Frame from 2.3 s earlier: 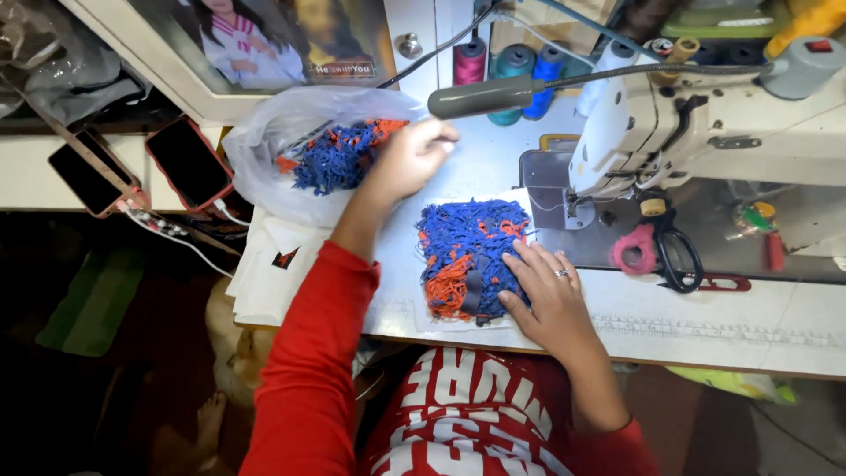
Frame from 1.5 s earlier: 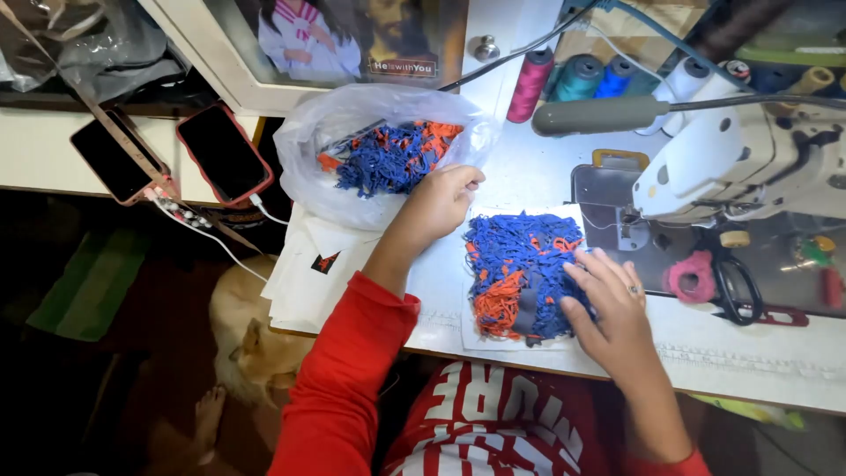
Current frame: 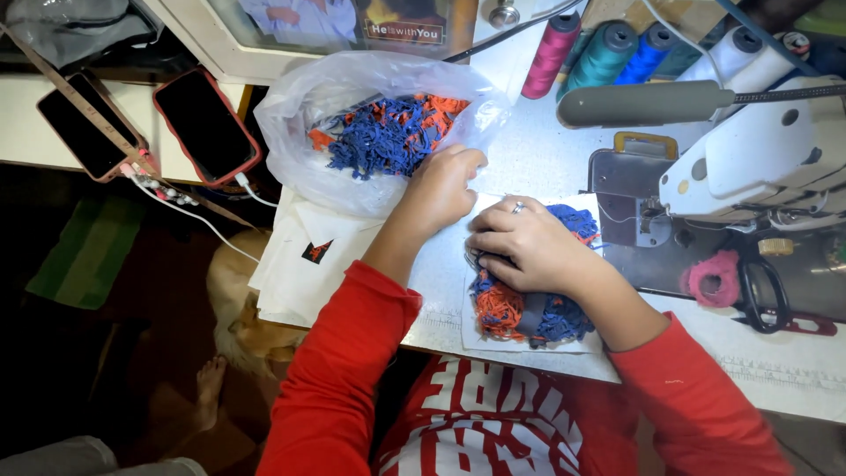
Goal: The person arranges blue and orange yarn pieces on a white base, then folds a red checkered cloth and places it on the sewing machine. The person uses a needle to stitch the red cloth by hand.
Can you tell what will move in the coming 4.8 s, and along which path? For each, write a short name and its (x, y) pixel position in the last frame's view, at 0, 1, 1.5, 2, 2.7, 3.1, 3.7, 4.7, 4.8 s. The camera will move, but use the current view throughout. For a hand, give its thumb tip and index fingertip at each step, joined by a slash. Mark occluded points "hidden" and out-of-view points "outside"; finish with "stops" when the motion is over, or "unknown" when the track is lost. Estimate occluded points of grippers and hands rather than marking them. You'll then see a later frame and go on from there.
left hand: (466, 189)/(478, 175) (446, 232)/(454, 231) (529, 271)/(528, 257) (529, 226)/(534, 204) (516, 219)/(519, 212) (522, 204)/(521, 204) (497, 209)/(501, 197) (558, 262)/(561, 212) (559, 249)/(566, 200)
right hand: (478, 263)/(476, 250) (517, 228)/(515, 219) (561, 212)/(556, 205) (542, 234)/(540, 212) (545, 230)/(544, 214) (579, 223)/(575, 214) (569, 240)/(559, 222) (582, 217)/(575, 218) (577, 225)/(578, 215)

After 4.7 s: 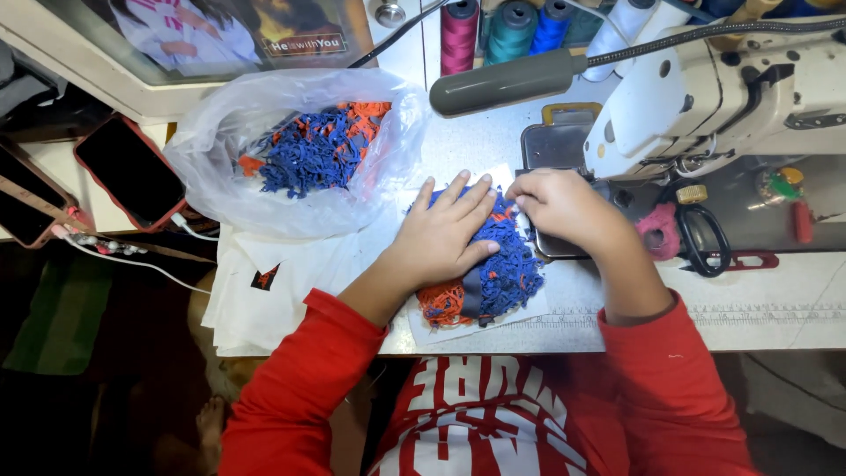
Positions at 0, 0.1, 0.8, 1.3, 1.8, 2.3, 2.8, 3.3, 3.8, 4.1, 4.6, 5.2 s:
left hand: (497, 245)/(494, 195) (495, 232)/(495, 183) (505, 269)/(509, 215) (506, 258)/(515, 210) (509, 275)/(511, 240) (518, 289)/(533, 236) (511, 266)/(513, 228) (446, 181)/(458, 167) (470, 237)/(473, 184) (472, 236)/(480, 183) (468, 280)/(474, 263) (451, 253)/(461, 236)
right hand: (517, 196)/(512, 198) (512, 205)/(513, 195) (533, 218)/(523, 207) (535, 218)/(532, 215) (520, 237)/(523, 240) (536, 275)/(536, 251) (545, 267)/(539, 255) (517, 234)/(513, 231) (519, 236)/(498, 234) (522, 284)/(505, 273) (498, 303)/(499, 292) (453, 319)/(452, 312)

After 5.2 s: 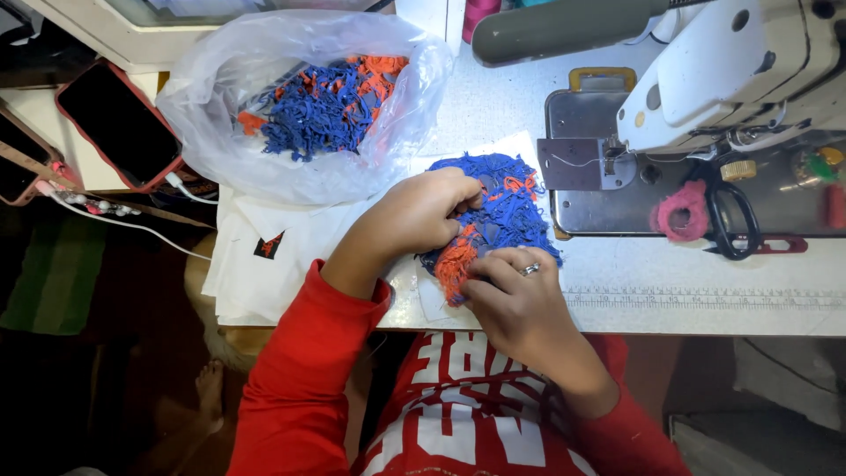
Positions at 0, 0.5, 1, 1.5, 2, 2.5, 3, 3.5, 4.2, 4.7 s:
left hand: (462, 227)/(473, 209) (468, 229)/(474, 212) (464, 208)/(471, 197) (468, 214)/(473, 192) (499, 215)/(507, 196) (503, 234)/(509, 218) (508, 226)/(514, 209) (433, 141)/(441, 121) (400, 162)/(412, 147) (409, 157)/(415, 155)
right hand: (463, 297)/(464, 289) (490, 276)/(477, 257) (460, 289)/(463, 267) (503, 291)/(491, 278) (557, 239)/(547, 226) (555, 272)/(545, 251) (533, 290)/(519, 274) (548, 189)/(537, 154) (521, 159)/(510, 138) (517, 158)/(508, 153)

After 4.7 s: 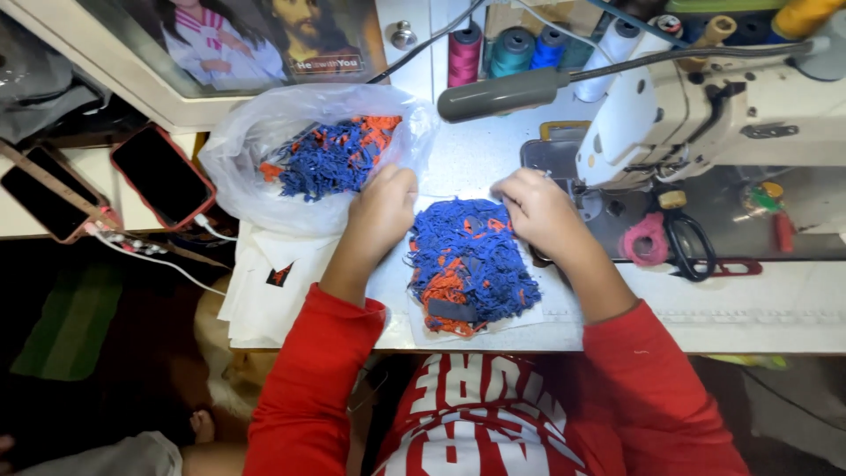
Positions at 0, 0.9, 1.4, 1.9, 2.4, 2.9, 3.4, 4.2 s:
stack of red checkered cloths: hidden outside outside outside outside outside (611, 346) (608, 320)
left hand: (408, 197)/(413, 195) (501, 287)/(524, 238) (496, 291)/(522, 242) (496, 291)/(521, 241) (501, 274)/(524, 225) (587, 430)/(589, 340) (582, 354)/(570, 297) (517, 317)/(521, 280)
right hand: (501, 197)/(493, 193) outside outside outside outside outside (596, 420)/(633, 329) (692, 337)/(692, 315)

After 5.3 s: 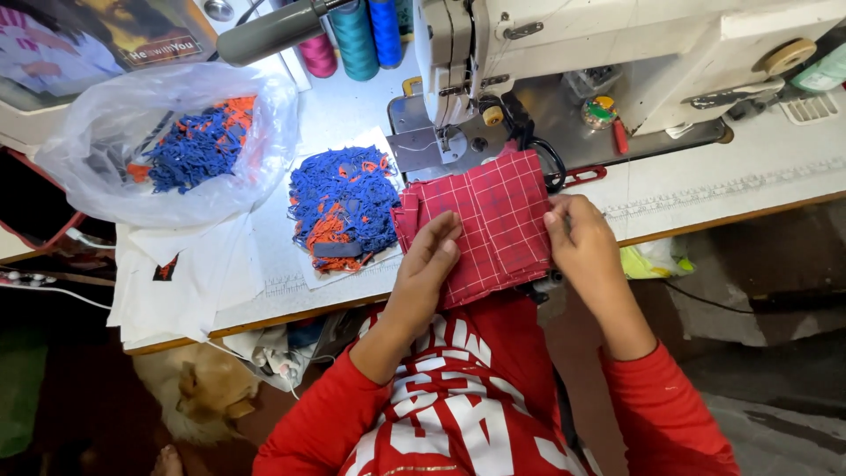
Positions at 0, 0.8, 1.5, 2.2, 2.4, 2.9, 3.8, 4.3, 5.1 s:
stack of red checkered cloths: (476, 227) (460, 236) (452, 237) (471, 231) stops
beige polka-dot cloth: hidden (521, 208) (521, 201) (567, 189) (576, 184) (591, 185) (481, 208) (532, 208) hidden
red checkered cloth square: hidden hidden hidden (466, 226) (466, 225) (445, 224) (292, 246) (440, 190) (607, 180)
left hand: (450, 246)/(450, 214) (450, 247)/(424, 207) (440, 254)/(434, 231) (413, 256)/(407, 231) (411, 252)/(419, 238) (398, 248)/(387, 219) (268, 275)/(249, 256) (469, 252)/(467, 208) (417, 229)/(400, 229)
right hand: (549, 215)/(555, 218) (469, 313)/(475, 310) (479, 272)/(481, 246) (581, 203)/(590, 187) (590, 200)/(605, 184) (599, 195)/(621, 178) (483, 262)/(468, 226) (573, 235)/(556, 193) (653, 176)/(648, 160)

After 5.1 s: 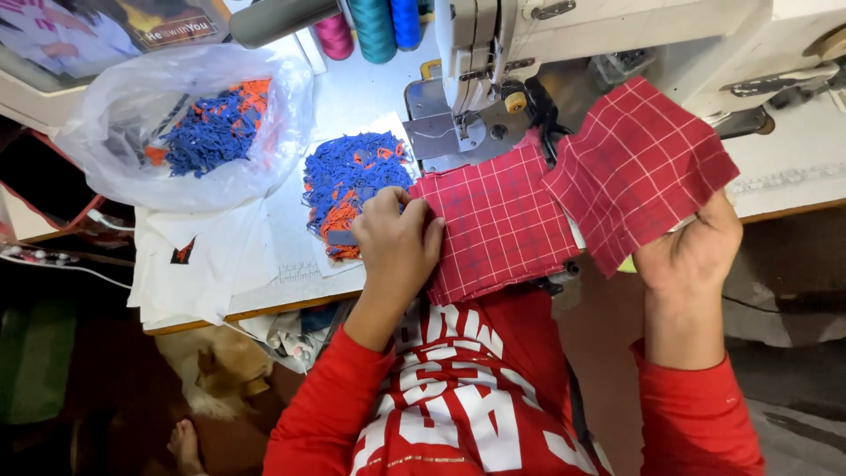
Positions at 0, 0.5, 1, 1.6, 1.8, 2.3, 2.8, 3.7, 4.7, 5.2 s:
stack of red checkered cloths: (494, 225) (494, 225) (494, 225) (494, 225) (494, 225) (494, 225) (494, 225) (494, 225) (530, 198) outside
beige polka-dot cloth: hidden hidden hidden hidden hidden hidden (462, 214) (495, 278) hidden hidden
red checkered cloth square: (640, 172) (655, 163) (661, 159) (671, 159) (668, 158) (670, 159) (538, 198) (551, 190) hidden hidden
red checkered cloth square: (492, 219) (492, 219) (492, 219) (491, 213) (490, 211) (448, 197) (302, 219) (451, 221) (274, 301) hidden
left hand: (435, 218)/(418, 218) (438, 202)/(430, 212) (554, 268)/(544, 248) (570, 256)/(574, 238) (565, 242)/(563, 242) (386, 184)/(394, 206) (227, 219)/(247, 199) (469, 236)/(471, 239) (255, 301)/(237, 245) unknown
right hand: (691, 169)/(687, 152) (716, 161)/(704, 141) (733, 160)/(713, 143) (739, 161)/(725, 146) (738, 160)/(720, 144) (735, 164)/(724, 147) (466, 274)/(465, 229) (499, 251)/(501, 247) (562, 211)/(558, 193) outside

